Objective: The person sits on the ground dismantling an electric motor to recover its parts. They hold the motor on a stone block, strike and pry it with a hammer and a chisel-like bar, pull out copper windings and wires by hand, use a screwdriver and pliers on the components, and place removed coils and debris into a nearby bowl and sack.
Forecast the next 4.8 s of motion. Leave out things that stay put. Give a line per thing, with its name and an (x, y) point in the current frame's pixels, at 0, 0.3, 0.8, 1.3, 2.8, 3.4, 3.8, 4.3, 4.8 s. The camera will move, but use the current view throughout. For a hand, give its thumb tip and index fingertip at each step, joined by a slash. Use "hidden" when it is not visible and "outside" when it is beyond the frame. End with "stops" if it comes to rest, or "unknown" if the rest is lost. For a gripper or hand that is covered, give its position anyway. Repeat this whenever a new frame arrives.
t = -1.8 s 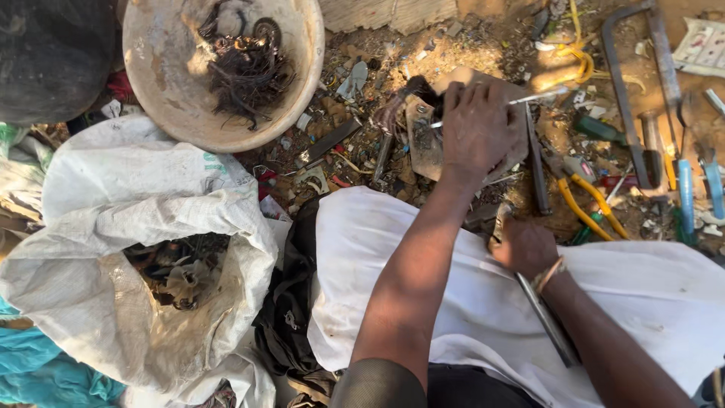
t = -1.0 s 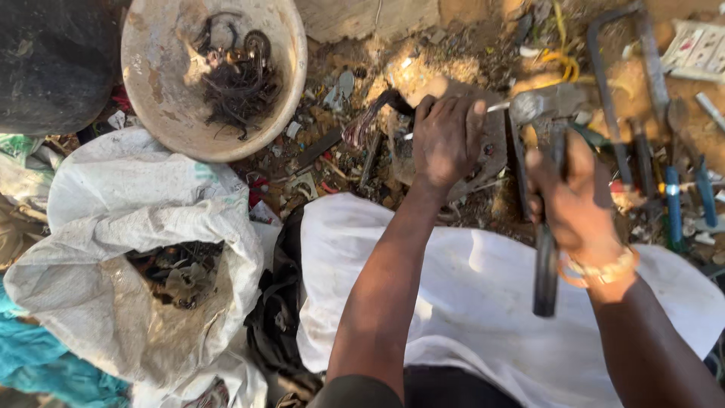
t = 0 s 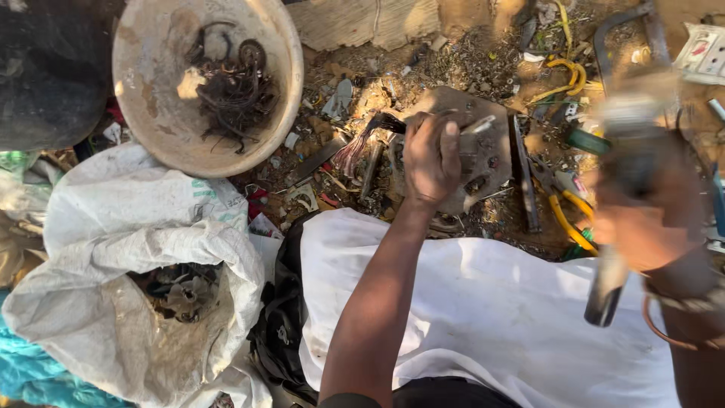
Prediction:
metal-handled hammer: (623, 193) (635, 241) (647, 248) (597, 253) (587, 261) (556, 231) (598, 255) (543, 227) (521, 273)
silver open-ended wrench: (447, 136) (477, 143) (469, 146) (468, 148) (462, 148) (465, 147) (466, 150) (465, 143) (479, 174)
motor stator with copper windings: (428, 136) (452, 130) (445, 128) (443, 132) (440, 126) (442, 119) (441, 118) (445, 115) (440, 140)
left hand: (449, 123)/(456, 117) (495, 125)/(496, 124) (481, 127)/(485, 140) (477, 130)/(478, 128) (467, 111)/(486, 120) (464, 85)/(478, 101) (464, 90)/(482, 93) (469, 93)/(480, 93) (515, 167)/(509, 159)
right hand: (586, 192)/(604, 169) (614, 194)/(628, 173) (660, 222)/(667, 203) (613, 225)/(616, 211) (604, 241)/(600, 238) (561, 232)/(563, 234) (598, 240)/(600, 243) (543, 218)/(551, 223) (512, 249)/(506, 248)

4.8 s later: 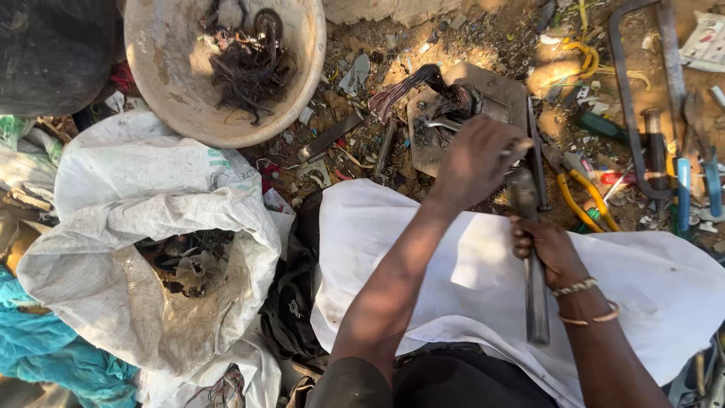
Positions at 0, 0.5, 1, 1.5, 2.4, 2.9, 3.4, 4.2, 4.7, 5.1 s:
metal-handled hammer: (531, 249) (524, 260) (522, 266) stops
silver open-ended wrench: (498, 150) (353, 130) (311, 130) (313, 148) (522, 170) (537, 97) (487, 76) (489, 67) (474, 105) (477, 111)
motor stator with copper windings: (462, 110) (462, 110) (467, 115) (469, 116) (477, 124) (476, 123) (466, 117) (470, 122) (476, 128) (468, 124)
left hand: (534, 143)/(528, 135) (358, 107)/(363, 119) (306, 117)/(326, 118) (304, 132)/(328, 140) (448, 132)/(438, 124) (455, 120)/(462, 123) (454, 117)/(460, 124) (464, 118)/(465, 107) (471, 122)/(470, 116) (470, 128)/(472, 123)
right hand: (519, 229)/(513, 228) (510, 255)/(527, 227) (466, 175)/(491, 93) (451, 175)/(487, 98) (512, 190)/(520, 179) (515, 119)/(534, 121) (488, 86)/(501, 82) (486, 72)/(498, 71) (521, 111)/(531, 105) (472, 128)/(474, 122)

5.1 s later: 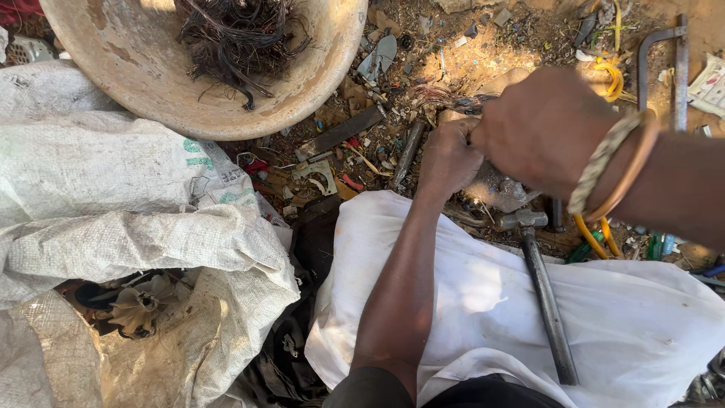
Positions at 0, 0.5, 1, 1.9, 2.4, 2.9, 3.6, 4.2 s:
metal-handled hammer: (544, 290) (544, 290) (537, 288) (631, 246) (632, 265) (642, 248) (566, 232) (603, 254)
silver open-ended wrench: (530, 128) (535, 137) (519, 129) (511, 135) (514, 134) (511, 135) (496, 131) (493, 137)
motor stator with copper windings: (524, 143) (525, 139) (512, 135) (512, 124) (511, 127) (506, 127) (490, 128) (493, 133)
left hand: (491, 139)/(491, 133) (499, 114)/(492, 115) (566, 85)/(552, 107) (558, 88)/(533, 106) (557, 98)/(541, 100) (535, 98)/(526, 105) (522, 105)/(522, 99) (527, 171)/(508, 95)
right hand: (532, 148)/(531, 142) (554, 139)/(562, 108) (510, 247)/(524, 228) (596, 224)/(600, 227) (594, 230)/(607, 214) (599, 226)/(606, 224) (548, 219)/(556, 217) (577, 226)/(593, 215)

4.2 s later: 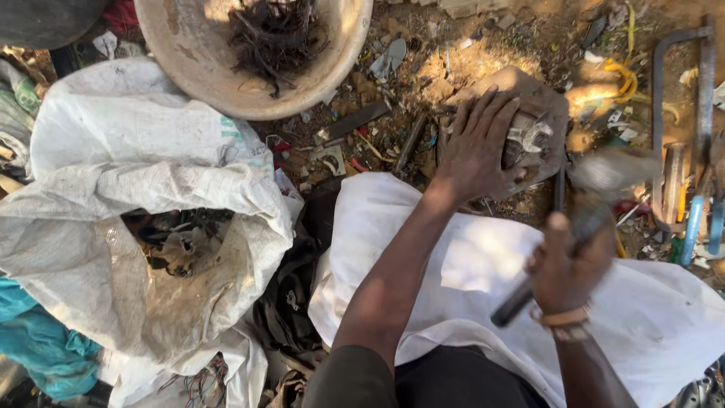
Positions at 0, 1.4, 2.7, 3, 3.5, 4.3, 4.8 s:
metal-handled hammer: (572, 238) (588, 240) (549, 292) stops
silver open-ended wrench: (498, 134) (484, 144) (439, 104) (426, 109) (425, 128) (392, 115) (388, 120)
motor stator with copper windings: (498, 130) (502, 130) (504, 131) (500, 138) (475, 141) (462, 142) (452, 141)
left hand: (532, 169)/(513, 94) (510, 165)/(487, 100) (466, 118)/(441, 114) (458, 123)/(441, 119) (426, 125)/(419, 106) (426, 125)/(410, 97) (419, 122)/(405, 98)
right hand: (561, 216)/(580, 208) (556, 227)/(570, 216) (482, 186)/(546, 123) (469, 168)/(519, 98) (510, 176)/(559, 122) (650, 214)/(656, 213) outside

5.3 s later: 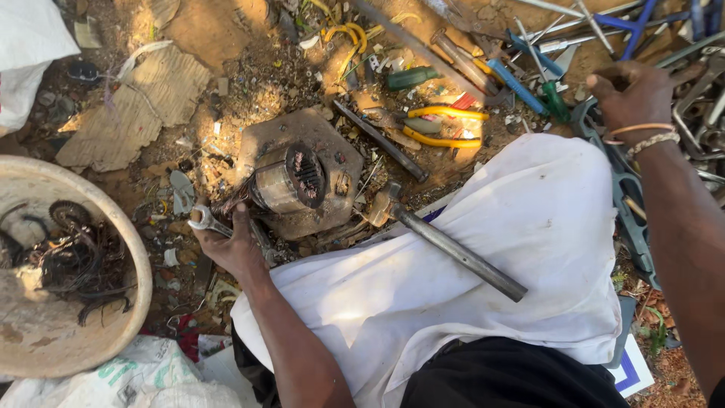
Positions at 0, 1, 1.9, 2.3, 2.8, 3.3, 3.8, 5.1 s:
silver open-ended wrench: (217, 224) (222, 253) (253, 174) (260, 164) (254, 161) (255, 160) (266, 160) hidden
motor stator with copper windings: (288, 179) (306, 176) (327, 134) (336, 130) (332, 125) (332, 123) (335, 120) hidden
green screwdriver with yellow shaft: hidden hidden (483, 139) (398, 87) (400, 89) (361, 158) (365, 185) hidden
left hand: (244, 204)/(206, 196) (189, 244)/(198, 230) (272, 162)/(251, 160) (278, 154)/(260, 152) (276, 152)/(256, 149) (277, 148)/(254, 148) (281, 148)/(269, 151) (274, 184)/(276, 184)
right hand: (581, 77)/(587, 72) (485, 49)/(483, 39) (444, 139)/(435, 112) (434, 113)/(401, 88) (453, 73)/(422, 64) (383, 189)/(360, 165) (377, 203)/(351, 188) (193, 234)/(180, 221)

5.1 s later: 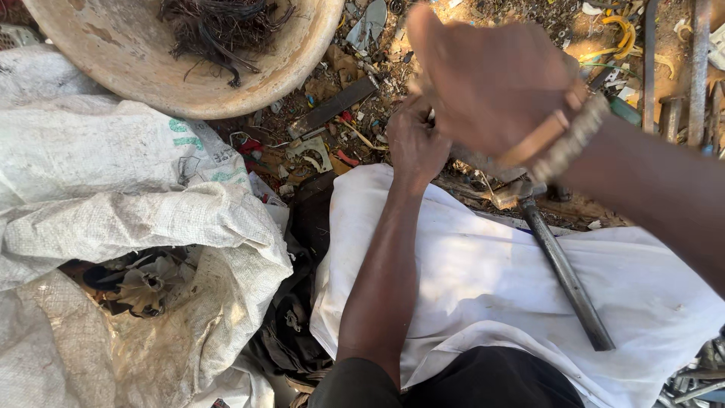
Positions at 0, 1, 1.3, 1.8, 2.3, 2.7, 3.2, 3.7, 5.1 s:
metal-handled hammer: (563, 267) (563, 267) (563, 267) (563, 267) (563, 267) (563, 267) (554, 253) (562, 226) (518, 241)
silver open-ended wrench: hidden (451, 131) (526, 169) (513, 192) (513, 164) (533, 150) (514, 122) (497, 118) (480, 135)
motor stator with copper windings: hidden (536, 104) (535, 105) (535, 105) (535, 105) (525, 105) (514, 94) (511, 91) (505, 95)
left hand: (455, 104)/(450, 106) (495, 113)/(519, 119) (575, 193)/(580, 175) (540, 199)/(531, 178) (547, 166)/(535, 159) (549, 152)/(571, 102) (525, 123)/(547, 65) (517, 123)/(542, 68) (525, 138)/(556, 79)
right hand: (432, 81)/(449, 58) (600, 212)/(652, 184) (550, 234)/(549, 211) (512, 229)/(501, 216) (490, 210)/(497, 209) (570, 199)/(601, 180) (530, 227)/(541, 215) (567, 213)/(568, 218) (521, 218)/(515, 219)

